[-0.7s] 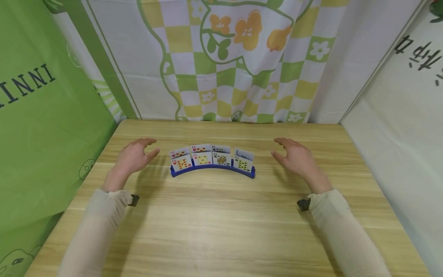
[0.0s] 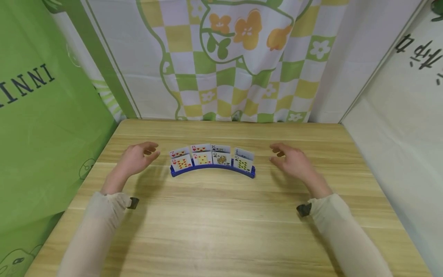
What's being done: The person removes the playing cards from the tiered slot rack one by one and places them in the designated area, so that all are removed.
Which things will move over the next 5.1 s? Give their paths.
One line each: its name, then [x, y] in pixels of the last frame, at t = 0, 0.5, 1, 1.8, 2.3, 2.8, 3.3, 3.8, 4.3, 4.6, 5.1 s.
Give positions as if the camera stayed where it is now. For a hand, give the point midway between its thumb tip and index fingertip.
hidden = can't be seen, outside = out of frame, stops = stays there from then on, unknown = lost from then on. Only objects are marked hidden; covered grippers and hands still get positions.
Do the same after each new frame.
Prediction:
left hand: [163, 149] [163, 152] [164, 154] [167, 163] [168, 167] [171, 168] [174, 172] stops
right hand: [273, 152] [268, 158] [267, 162] [262, 165] [261, 166] [259, 167] [258, 166] [256, 164] stops

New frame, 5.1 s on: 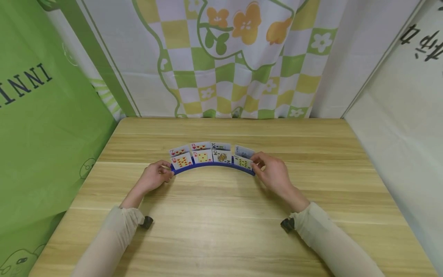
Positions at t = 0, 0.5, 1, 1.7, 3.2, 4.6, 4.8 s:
ten of spades playing card: [243, 162] [246, 162] [250, 163] [260, 164] [273, 155] stops
right hand: [254, 162] [258, 160] [262, 160] [273, 159] [286, 145] [282, 148] [281, 148]

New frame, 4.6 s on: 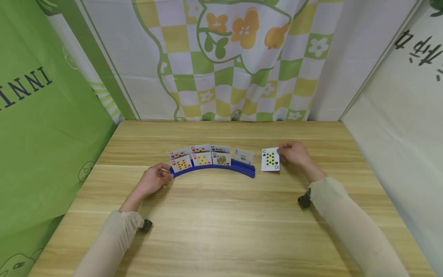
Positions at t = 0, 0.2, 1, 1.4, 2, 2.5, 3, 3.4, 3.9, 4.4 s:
right hand: [280, 150] [280, 151] [282, 151] [282, 151] [281, 150] [282, 151] [278, 153] [272, 155] [267, 156] [262, 156]

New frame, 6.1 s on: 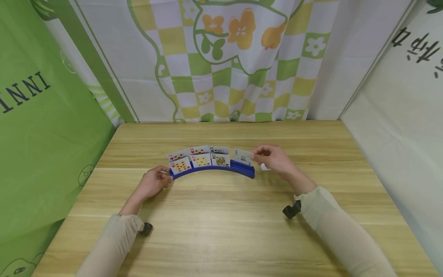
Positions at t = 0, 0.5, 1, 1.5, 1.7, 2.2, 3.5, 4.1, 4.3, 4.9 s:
joker playing card: [243, 157] [247, 157] [252, 157] [257, 156] [259, 156] [267, 155] [284, 155] [284, 158] stops
right hand: [254, 156] [258, 151] [263, 149] [267, 146] [270, 146] [277, 143] [292, 144] [292, 148] [293, 150] [294, 151]

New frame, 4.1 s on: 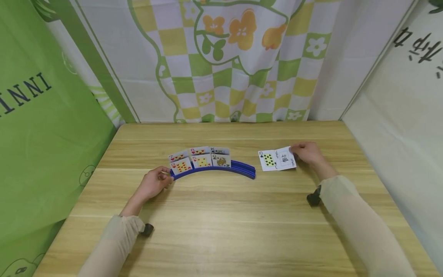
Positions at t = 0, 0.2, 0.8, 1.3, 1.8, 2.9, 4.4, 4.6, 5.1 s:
right hand: [293, 149] [294, 150] [295, 152] [296, 150] [294, 149] [284, 150] [268, 154] [266, 155] [261, 156]

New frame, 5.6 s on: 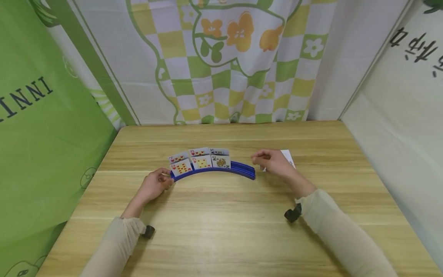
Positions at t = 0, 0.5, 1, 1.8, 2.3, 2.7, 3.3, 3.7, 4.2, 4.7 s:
queen of clubs playing card: [221, 162] [221, 162] [221, 162] [221, 162] [221, 162] [221, 162] [221, 162] [222, 161] [224, 165] [230, 167]
right hand: [255, 157] [252, 158] [247, 159] [240, 159] [237, 159] [234, 158] [232, 159] [232, 157] [234, 156] [239, 155]

